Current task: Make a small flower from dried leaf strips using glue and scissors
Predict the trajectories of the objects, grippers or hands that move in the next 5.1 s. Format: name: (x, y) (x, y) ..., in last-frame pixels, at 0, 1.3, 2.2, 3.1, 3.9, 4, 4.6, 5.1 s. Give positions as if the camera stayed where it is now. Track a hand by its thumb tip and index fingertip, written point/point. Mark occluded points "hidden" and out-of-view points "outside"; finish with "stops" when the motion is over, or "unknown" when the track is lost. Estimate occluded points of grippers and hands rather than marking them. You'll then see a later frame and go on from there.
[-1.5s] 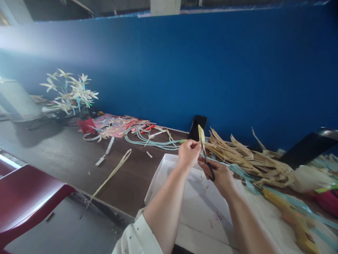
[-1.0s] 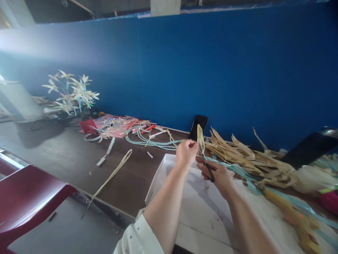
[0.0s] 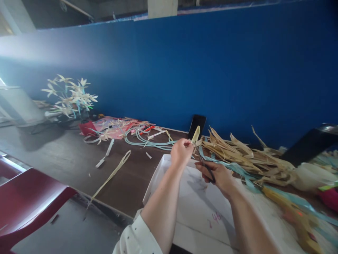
left hand: (189, 144)/(191, 144) (192, 145)/(193, 145) (201, 147)/(200, 149) (196, 142)/(195, 144) (199, 144)/(198, 146) stops
right hand: (198, 165)/(196, 165) (198, 164)/(196, 164) (200, 163)/(197, 160) (198, 164)/(195, 162) (199, 163)/(198, 167) (198, 163)/(199, 169) (200, 163)/(202, 171) (199, 162)/(197, 161)

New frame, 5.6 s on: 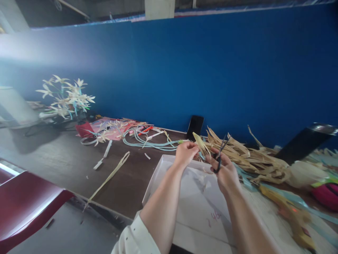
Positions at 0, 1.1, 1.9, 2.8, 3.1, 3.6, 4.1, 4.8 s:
black-handled scissors: (220, 154) (214, 156) (216, 155) (216, 155) (213, 156) (203, 163) (198, 169) (201, 166)
small bunch of dried leaf strips: (200, 143) (205, 146) (208, 150) (207, 150) (208, 151) (194, 146) (187, 143) (190, 142)
left hand: (200, 148)/(199, 148) (203, 152)/(203, 152) (206, 153)/(205, 154) (207, 152)/(205, 152) (206, 153)/(203, 154) (197, 145)/(196, 147) (187, 142)/(183, 147) (189, 142)/(187, 144)
right hand: (208, 156)/(211, 148) (204, 158)/(207, 151) (205, 159)/(208, 152) (205, 159)/(207, 152) (203, 160)/(205, 153) (197, 165)/(196, 164) (192, 172)/(191, 169) (193, 168)/(193, 165)

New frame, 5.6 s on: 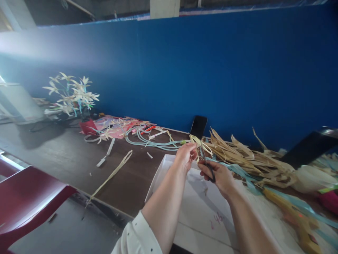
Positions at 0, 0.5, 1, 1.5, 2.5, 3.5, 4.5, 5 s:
left hand: (198, 144)/(195, 146) (201, 145)/(196, 147) (201, 146)/(197, 147) (202, 147)/(198, 148) (202, 147)/(199, 148) (202, 146)/(198, 148) (202, 143)/(198, 148) (203, 146)/(200, 150)
right hand: (200, 164)/(198, 163) (200, 165)/(199, 162) (200, 164)/(198, 163) (202, 162)/(200, 160) (202, 162)/(200, 163) (201, 163)/(205, 173) (201, 165)/(200, 163) (201, 164)/(199, 161)

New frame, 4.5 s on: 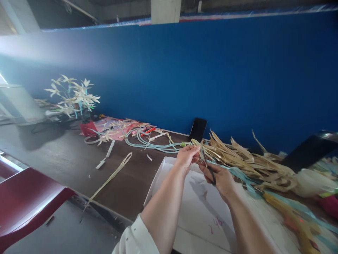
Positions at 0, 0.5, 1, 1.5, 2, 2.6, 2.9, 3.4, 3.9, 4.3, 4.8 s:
black-handled scissors: (207, 166) (207, 165) (206, 166) (224, 158) (225, 159) (219, 158) (218, 160) (218, 161) (225, 159) stops
small bunch of dried leaf strips: (198, 145) (198, 146) (197, 146) (202, 148) (205, 151) (201, 147) (205, 149) (206, 150) (209, 148) (204, 147) (206, 145)
left hand: (201, 146)/(197, 150) (202, 148)/(200, 153) (201, 148)/(197, 152) (204, 148)/(201, 153) (209, 154)/(205, 157) (201, 148)/(200, 152) (205, 151)/(204, 154) (206, 152)/(205, 155) (209, 158)/(208, 159) (206, 155)/(205, 156) (207, 155)/(206, 156)
right hand: (200, 168)/(199, 166) (200, 167)/(198, 164) (199, 167)/(197, 164) (210, 160)/(213, 154) (211, 160)/(215, 154) (206, 162)/(209, 157) (207, 162)/(208, 157) (206, 165)/(209, 157) (211, 161)/(215, 155) (212, 161)/(215, 155) (211, 161)/(213, 157)

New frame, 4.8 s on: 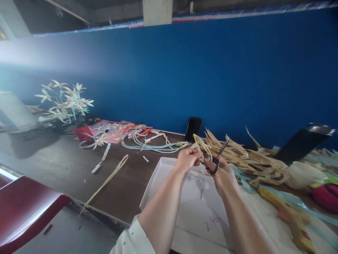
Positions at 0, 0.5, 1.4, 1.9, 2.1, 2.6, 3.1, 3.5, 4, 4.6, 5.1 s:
black-handled scissors: (218, 157) (211, 159) (199, 167) (199, 166) (199, 165) (200, 164) (199, 164) (197, 169) (195, 171) (197, 168) (201, 163)
small bunch of dried leaf strips: (200, 143) (189, 140) (186, 138) (186, 139) (187, 138) (187, 139) (187, 139) (179, 143) (175, 143) (179, 143) (187, 142)
left hand: (202, 153)/(201, 155) (190, 147)/(191, 149) (188, 144)/(188, 148) (189, 145)/(189, 148) (190, 146)/(190, 148) (192, 147)/(192, 150) (190, 147)/(191, 149) (184, 145)/(185, 147) (180, 144)/(180, 147) (186, 145)/(186, 149) (193, 148)/(191, 153)
right hand: (206, 159)/(207, 155) (203, 159)/(201, 158) (193, 167)/(191, 169) (194, 166)/(191, 166) (194, 166)/(191, 166) (195, 165)/(194, 169) (193, 166)/(192, 164) (189, 170)/(189, 169) (189, 172)/(188, 177) (192, 168)/(192, 175) (196, 165)/(194, 167)

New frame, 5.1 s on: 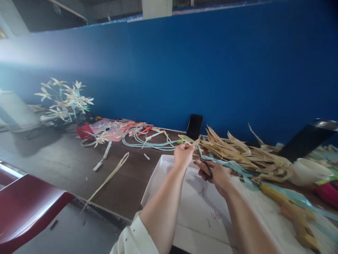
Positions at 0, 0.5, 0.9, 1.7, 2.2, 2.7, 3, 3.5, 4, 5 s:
small bunch of dried leaf strips: (188, 140) (188, 139) (188, 139) (191, 138) (195, 139) (198, 140) (200, 140) stops
right hand: (197, 162)/(196, 165) (199, 162)/(202, 173) (198, 161)/(205, 175) (195, 163)/(199, 173) (195, 164)/(194, 166) (196, 162)/(198, 169) (197, 162)/(196, 167) (198, 161)/(196, 165) (199, 160)/(201, 170) (200, 161)/(204, 172)

